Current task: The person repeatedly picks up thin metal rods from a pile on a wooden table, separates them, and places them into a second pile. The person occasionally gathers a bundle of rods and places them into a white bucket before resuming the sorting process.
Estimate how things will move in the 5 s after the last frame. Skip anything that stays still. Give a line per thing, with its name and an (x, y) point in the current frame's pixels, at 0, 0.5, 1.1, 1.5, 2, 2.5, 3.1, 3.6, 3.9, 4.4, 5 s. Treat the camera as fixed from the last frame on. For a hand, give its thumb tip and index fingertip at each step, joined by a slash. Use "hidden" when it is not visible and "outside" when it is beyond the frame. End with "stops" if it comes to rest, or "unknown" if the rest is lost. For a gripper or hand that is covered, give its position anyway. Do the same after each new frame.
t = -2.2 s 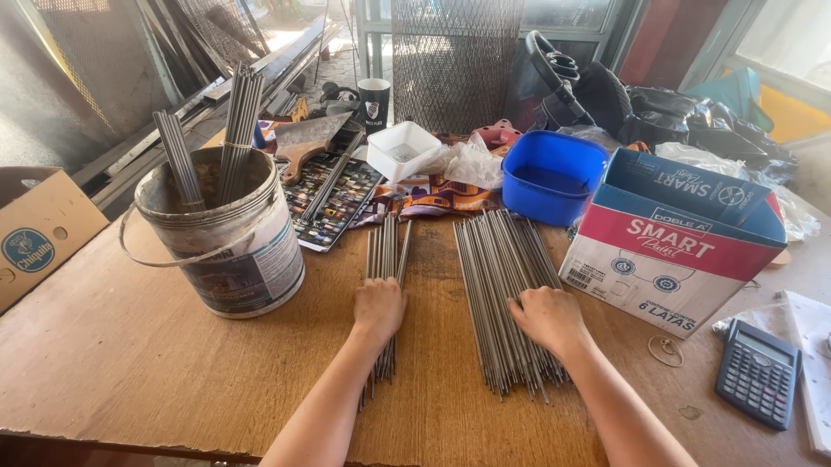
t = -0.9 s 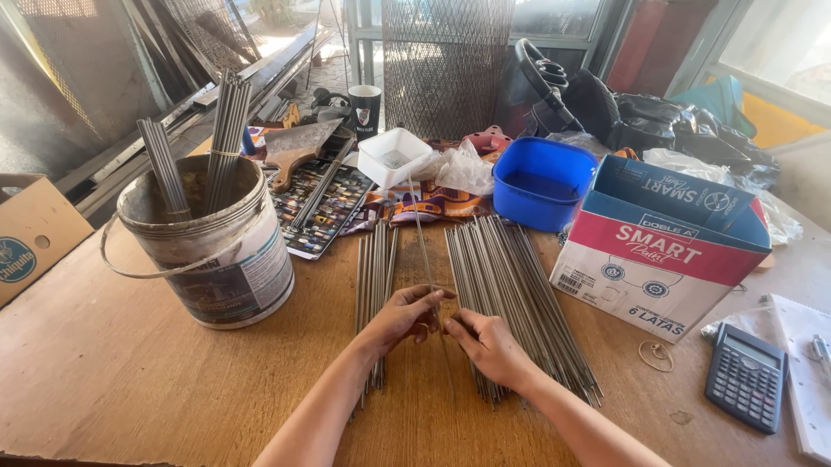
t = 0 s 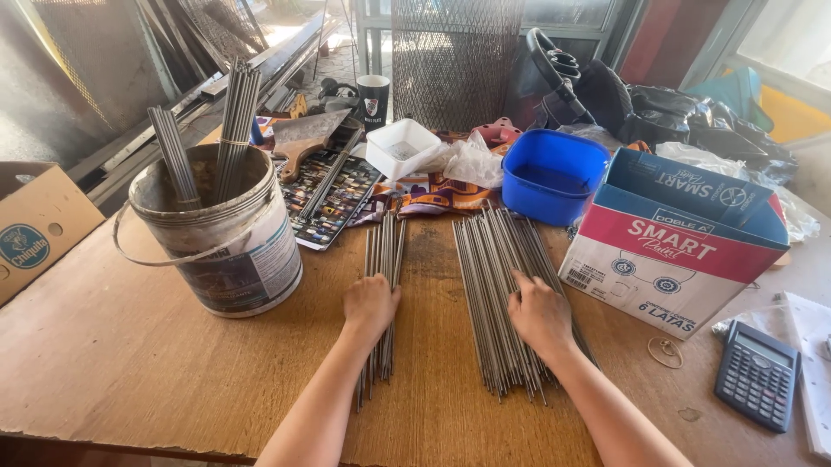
thin metal rod: hidden hidden (406, 282) (454, 299) (493, 288) hidden hidden hidden hidden hidden hidden
thin metal rod: hidden hidden hidden (416, 293) (416, 293) (416, 293) (409, 292) (417, 288) (449, 304) (484, 295) hidden
left hand: (401, 295)/(384, 299) (400, 305)/(388, 306) (410, 286)/(405, 300) (460, 302)/(458, 312) (448, 296)/(442, 304) (412, 307)/(406, 308) (404, 308)/(405, 311) (417, 301)/(414, 305) (452, 301)/(451, 315) (466, 305)/(464, 311) (401, 295)/(388, 293)
right hand: (516, 298)/(507, 279) (502, 302)/(505, 289) (486, 295)/(492, 288) (471, 296)/(457, 301) (489, 289)/(488, 289) (536, 286)/(542, 286) (540, 290)/(548, 294) (542, 290)/(555, 293) (485, 288)/(482, 299) (485, 292)/(478, 306) (517, 284)/(520, 284)

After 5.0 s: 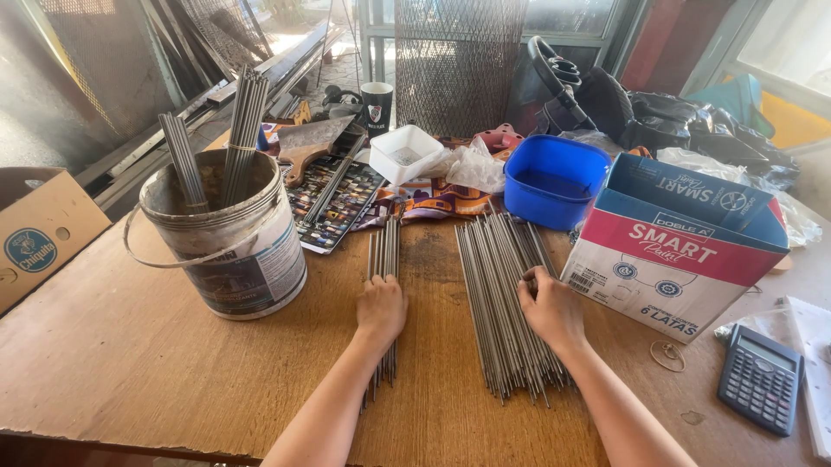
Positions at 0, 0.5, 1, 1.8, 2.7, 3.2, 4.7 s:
thin metal rod: hidden hidden hidden (389, 281) (471, 304) (519, 284) hidden
left hand: (405, 299)/(392, 297) (392, 295)/(387, 298) (387, 293)/(388, 297) (399, 295)/(390, 297) (475, 314)/(477, 315) (411, 293)/(406, 294) (440, 292)/(441, 302)
right hand: (521, 288)/(523, 288) (515, 296)/(523, 286) (513, 299)/(523, 289) (512, 292)/(520, 282) (473, 298)/(465, 305) (511, 284)/(513, 283) (474, 300)/(473, 301)

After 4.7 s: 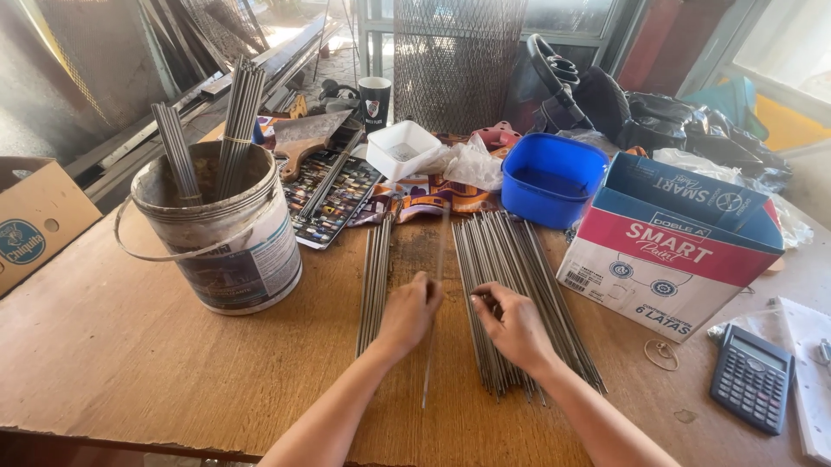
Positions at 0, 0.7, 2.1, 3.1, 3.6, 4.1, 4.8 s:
thin metal rod: (436, 293) (474, 302) hidden hidden hidden hidden hidden
thin metal rod: hidden hidden hidden (439, 295) (477, 296) (518, 273) hidden
left hand: (438, 290)/(439, 300) (473, 305)/(470, 314) (378, 289)/(382, 295) (452, 295)/(447, 305) (478, 310)/(467, 315) (420, 283)/(411, 291) (388, 292)/(377, 295)
right hand: (472, 299)/(471, 299) (480, 295)/(471, 304) (501, 293)/(522, 293) (475, 291)/(476, 294) (481, 292)/(475, 306) (515, 263)/(509, 280) (518, 293)/(524, 286)

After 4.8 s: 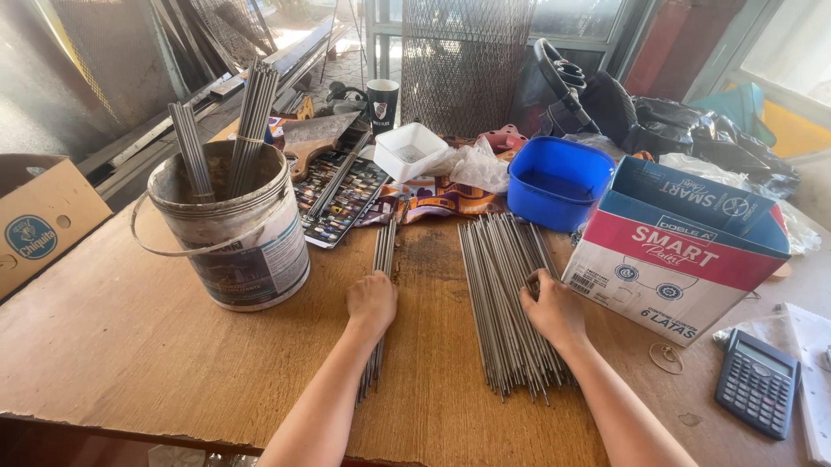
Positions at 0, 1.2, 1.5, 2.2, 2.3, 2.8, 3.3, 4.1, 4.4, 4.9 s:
thin metal rod: hidden (461, 298) (469, 297) (508, 281) (521, 275) hidden hidden hidden hidden hidden
thin metal rod: hidden hidden hidden hidden hidden hidden (386, 286) (423, 292) (444, 287) (460, 304)
left hand: (392, 291)/(382, 294) (465, 293)/(464, 305) (470, 295)/(466, 305) (452, 292)/(433, 308) (430, 283)/(414, 297) (393, 287)/(375, 287) (380, 285)/(383, 291) (426, 274)/(425, 291) (444, 280)/(446, 299) (457, 290)/(455, 305)
right hand: (522, 294)/(528, 287) (468, 302)/(464, 304) (476, 299)/(464, 301) (513, 281)/(503, 286) (528, 273)/(521, 277) (528, 283)/(534, 288) (526, 289)/(534, 292) (520, 285)/(535, 286) (468, 303)/(462, 318) (462, 313)/(452, 319)

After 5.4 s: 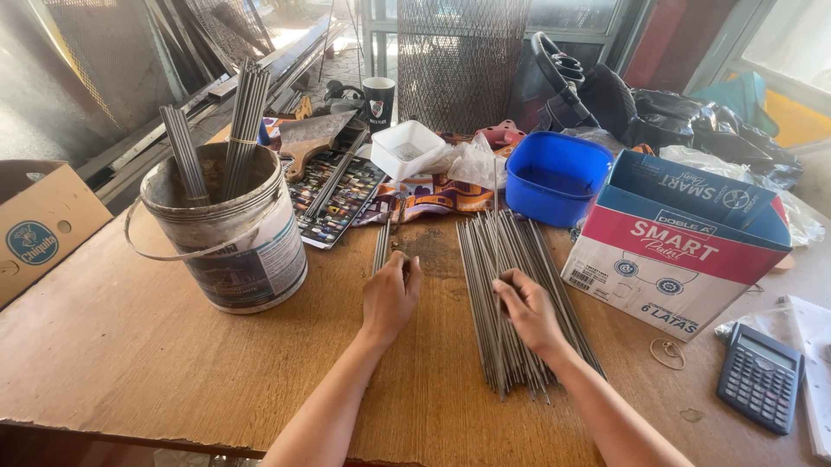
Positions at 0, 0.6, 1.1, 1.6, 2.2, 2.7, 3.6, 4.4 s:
thin metal rod: hidden hidden (378, 285) (415, 288) (447, 293) (488, 287) hidden hidden
left hand: (417, 264)/(410, 276) (387, 288)/(369, 285) (380, 290)/(378, 292) (412, 272)/(412, 291) (448, 284)/(448, 298) (422, 274)/(412, 285) (387, 288)/(373, 292) (367, 286)/(368, 290)
right hand: (499, 286)/(494, 296) (520, 294)/(530, 301) (522, 295)/(533, 297) (494, 293)/(503, 298) (451, 316)/(442, 324) (482, 295)/(483, 308) (519, 297)/(531, 305) (510, 292)/(519, 302)

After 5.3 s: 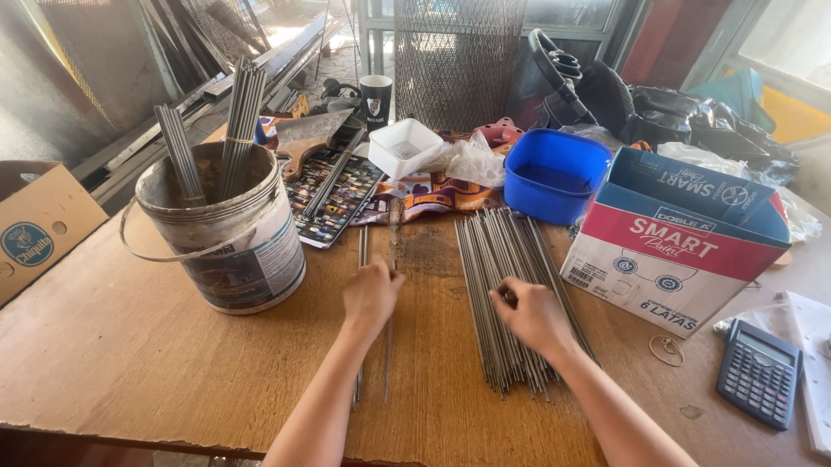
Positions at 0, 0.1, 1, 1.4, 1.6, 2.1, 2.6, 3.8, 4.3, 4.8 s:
thin metal rod: (392, 291) (416, 298) (494, 280) hidden hidden hidden hidden hidden hidden hidden
thin metal rod: hidden hidden hidden hidden hidden hidden (366, 308) (455, 313) (480, 302) hidden
left hand: (397, 280)/(387, 283) (423, 279)/(419, 284) (405, 274)/(394, 269) (379, 284)/(365, 284) (372, 282)/(360, 283) (363, 283)/(358, 287) (359, 283)/(361, 288) (445, 278)/(443, 293) (430, 272)/(425, 292) (378, 285)/(368, 286)
right hand: (490, 300)/(496, 305) (474, 313)/(477, 318) (489, 293)/(491, 290) (518, 289)/(525, 287) (519, 294)/(528, 289) (519, 297)/(524, 295) (503, 299)/(524, 296) (451, 323)/(455, 332) (471, 304)/(474, 313) (521, 284)/(529, 290)

